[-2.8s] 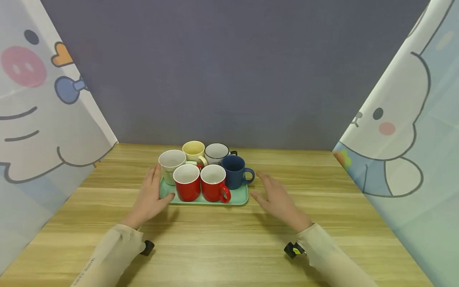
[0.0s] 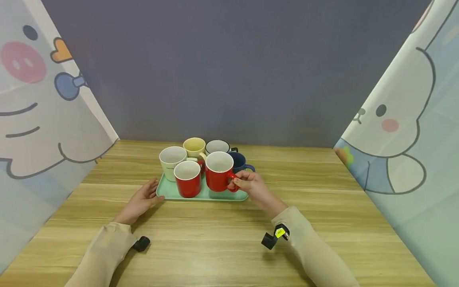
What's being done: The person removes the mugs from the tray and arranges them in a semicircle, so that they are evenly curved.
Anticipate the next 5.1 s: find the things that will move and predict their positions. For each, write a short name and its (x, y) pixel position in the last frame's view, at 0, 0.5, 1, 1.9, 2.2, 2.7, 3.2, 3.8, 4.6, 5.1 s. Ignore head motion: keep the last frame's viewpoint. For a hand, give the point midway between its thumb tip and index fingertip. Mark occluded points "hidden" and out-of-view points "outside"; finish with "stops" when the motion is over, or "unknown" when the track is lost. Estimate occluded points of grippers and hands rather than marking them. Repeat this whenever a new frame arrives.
red mug with white interior: (219, 171) (229, 162) (251, 154) (269, 157) (269, 164) (270, 174) (273, 180) stops
right hand: (231, 184) (244, 175) (265, 167) (282, 169) (281, 175) (286, 185) (291, 191) (293, 189) (289, 166) (266, 157)

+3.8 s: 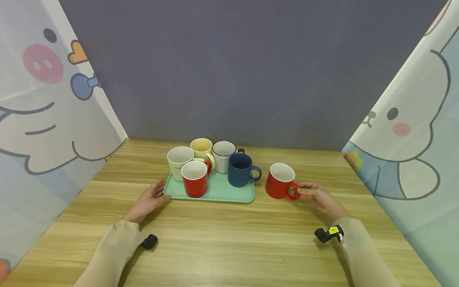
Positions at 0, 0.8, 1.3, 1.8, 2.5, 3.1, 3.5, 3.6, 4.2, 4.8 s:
dark blue mug: (240, 170) (240, 170) (240, 170) (240, 170) (240, 170) (238, 170) (237, 172) (238, 172) (242, 163) (252, 148)
right hand: (300, 192) (296, 167) (272, 159) (256, 161) (253, 174) (252, 174) (250, 174) (250, 174) (254, 166) (265, 153)

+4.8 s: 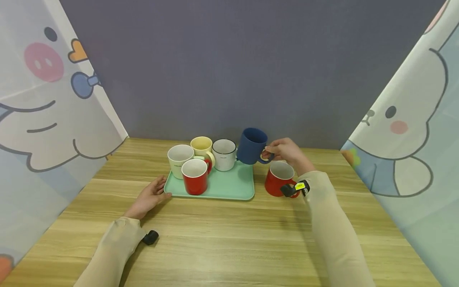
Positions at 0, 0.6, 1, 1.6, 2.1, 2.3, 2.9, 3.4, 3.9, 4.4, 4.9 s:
dark blue mug: (252, 146) (266, 137) (281, 138) (291, 153) (288, 160) stops
right hand: (265, 151) (279, 144) (293, 145) (301, 161) (299, 170) (299, 172) (297, 172) (297, 172) (309, 160) (298, 152) (273, 152)

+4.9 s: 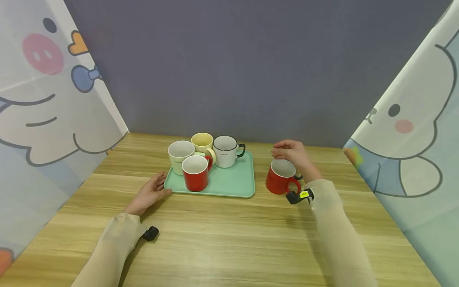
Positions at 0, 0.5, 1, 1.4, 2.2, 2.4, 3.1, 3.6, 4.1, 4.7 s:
right hand: (275, 149) (246, 153) (224, 160) (210, 160) (203, 162) (204, 163) (213, 167) (214, 173) stops

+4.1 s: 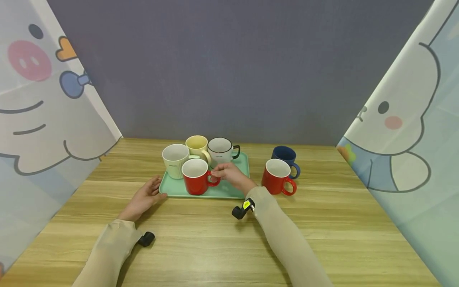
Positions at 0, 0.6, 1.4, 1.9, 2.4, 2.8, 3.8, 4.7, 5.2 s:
red mug with white interior: (195, 177) (198, 177) (218, 158) (235, 147) (257, 138) (272, 134) (305, 133) (305, 151) (303, 158)
right hand: (209, 176) (212, 176) (234, 160) (254, 150) (278, 142) (293, 140) (322, 139) (319, 156) (315, 162)

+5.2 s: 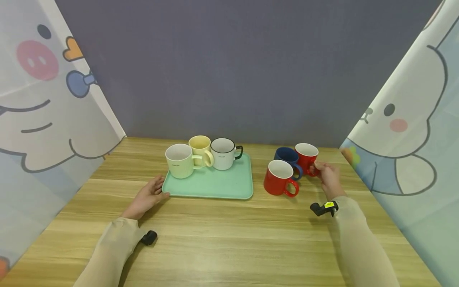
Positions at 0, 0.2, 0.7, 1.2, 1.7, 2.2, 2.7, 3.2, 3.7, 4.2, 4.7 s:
right hand: (318, 163) (317, 165) (316, 166) (318, 166) (322, 153) (293, 147) (256, 154) (226, 166) (210, 171) (199, 163) (191, 166)

